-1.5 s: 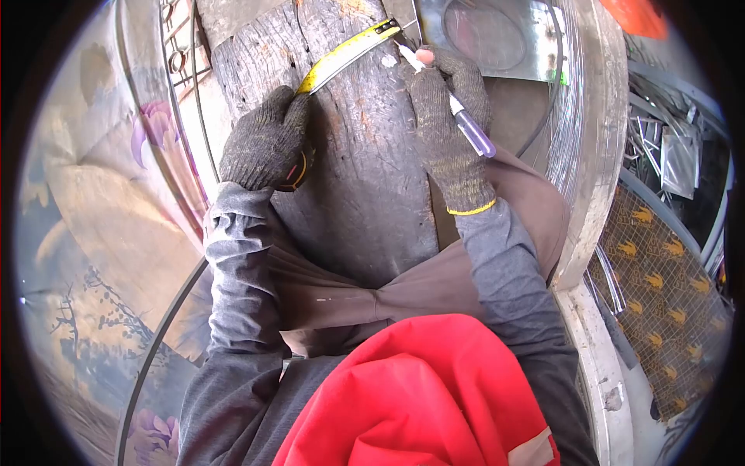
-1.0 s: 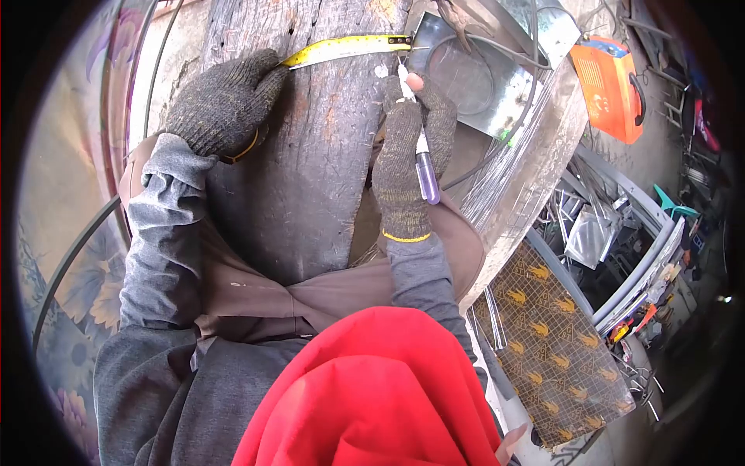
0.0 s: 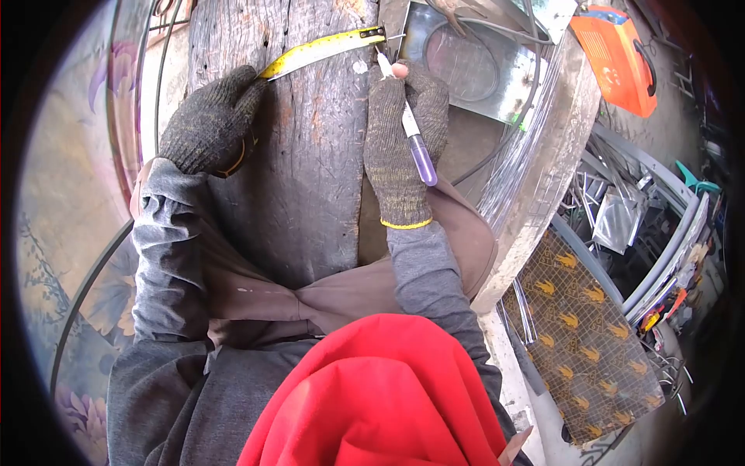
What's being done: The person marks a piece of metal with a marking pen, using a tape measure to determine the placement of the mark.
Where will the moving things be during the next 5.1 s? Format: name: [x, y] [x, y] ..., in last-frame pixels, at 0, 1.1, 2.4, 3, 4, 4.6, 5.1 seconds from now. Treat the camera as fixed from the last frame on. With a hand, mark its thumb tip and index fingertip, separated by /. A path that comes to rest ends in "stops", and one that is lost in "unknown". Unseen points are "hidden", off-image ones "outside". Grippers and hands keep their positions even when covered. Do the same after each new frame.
white and purple marking pen: [409, 120] [410, 117] [406, 123] [399, 120] [395, 119] [391, 122] [385, 119]
right hand: [386, 81]/[397, 72] [383, 82]/[394, 72] [383, 85]/[397, 74] [374, 84]/[390, 71] [373, 80]/[390, 72] [366, 87]/[381, 73] [361, 90]/[374, 73]

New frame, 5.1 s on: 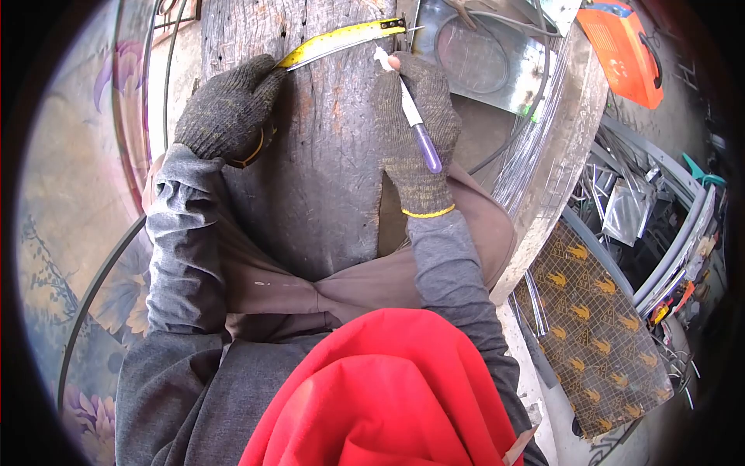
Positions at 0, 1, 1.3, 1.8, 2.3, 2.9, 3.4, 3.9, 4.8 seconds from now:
white and purple marking pen: [410, 108] [414, 110] [397, 114] [395, 110] [396, 111] [398, 113] [384, 115] [384, 115] [373, 117]
right hand: [386, 79]/[398, 63] [388, 78]/[402, 61] [372, 86]/[386, 66] [371, 81]/[383, 64] [370, 81]/[381, 63] [371, 84]/[385, 65] [355, 91]/[366, 69] [355, 92]/[368, 68] [346, 98]/[354, 71]

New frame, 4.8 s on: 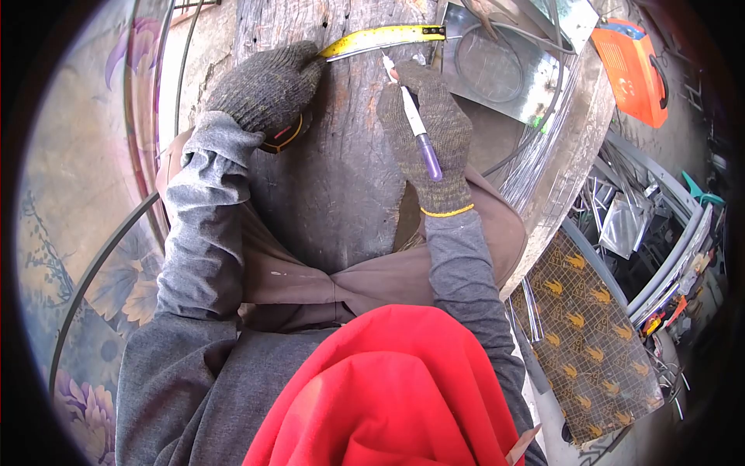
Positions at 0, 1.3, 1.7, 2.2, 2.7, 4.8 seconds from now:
white and purple marking pen: [413, 116] [406, 119] [402, 115] [401, 112] [401, 112] [383, 121]
right hand: [389, 95]/[400, 70] [382, 94]/[393, 71] [378, 94]/[389, 72] [378, 93]/[388, 72] [379, 93]/[387, 71] [362, 100]/[363, 76]

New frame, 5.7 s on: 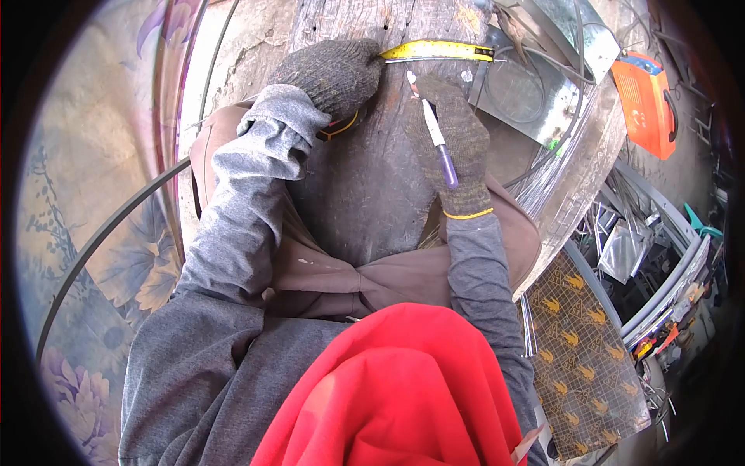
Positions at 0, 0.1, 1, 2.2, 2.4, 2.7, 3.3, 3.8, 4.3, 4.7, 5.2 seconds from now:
yellow and black tape measure: [339, 122] [338, 122] hidden [338, 119] [339, 118] [340, 115] [341, 115] [310, 130] [283, 135] [278, 133] [279, 141]
white and purple marking pen: [434, 128] [434, 128] [422, 126] [429, 130] [422, 120] [412, 119] [409, 115] [410, 113] [412, 112] [410, 114] [412, 120]
right hand: [411, 108]/[420, 85] [412, 107]/[420, 84] [405, 108]/[409, 85] [411, 110]/[409, 89] [410, 108]/[411, 85] [407, 112]/[403, 86] [400, 107]/[406, 82] [402, 108]/[405, 80] [401, 103]/[404, 80] [402, 106]/[403, 84] [404, 112]/[401, 88]

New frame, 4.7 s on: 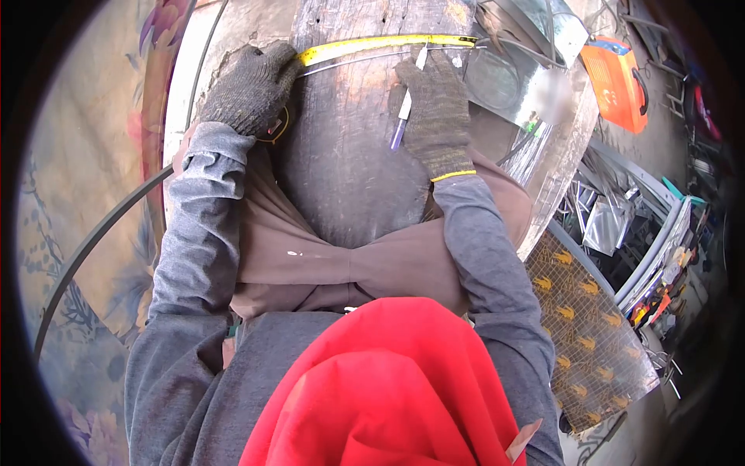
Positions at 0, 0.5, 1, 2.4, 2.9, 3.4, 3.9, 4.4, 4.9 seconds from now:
white and purple marking pen: [407, 99] [409, 105] [419, 122] [414, 127] [411, 122] [411, 120] [413, 119] [413, 118] [404, 121]
left hand: [295, 68]/[286, 58] [305, 82]/[293, 76] [301, 75]/[294, 65] stops
right hand: [398, 93]/[399, 71] [400, 98]/[398, 75] [395, 101]/[395, 78] [388, 99]/[389, 78] [389, 100]/[393, 77] [385, 100]/[391, 76] [389, 99]/[393, 75] [388, 99]/[392, 76] [378, 100]/[378, 74]

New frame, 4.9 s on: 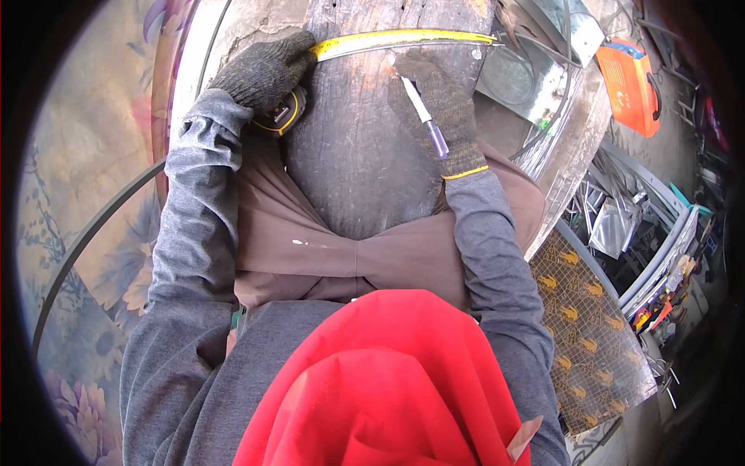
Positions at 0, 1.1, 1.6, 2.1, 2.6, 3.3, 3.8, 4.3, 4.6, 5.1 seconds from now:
white and purple marking pen: [420, 107] [415, 109] [412, 108] [413, 108] [404, 109] [403, 109] [401, 114] [392, 111] stops
right hand: [395, 84]/[396, 58] [389, 86]/[390, 60] [386, 88]/[386, 63] [385, 88]/[385, 63] [379, 89]/[375, 66] [380, 88]/[375, 68] [373, 89]/[372, 68] [370, 95]/[368, 68] stops

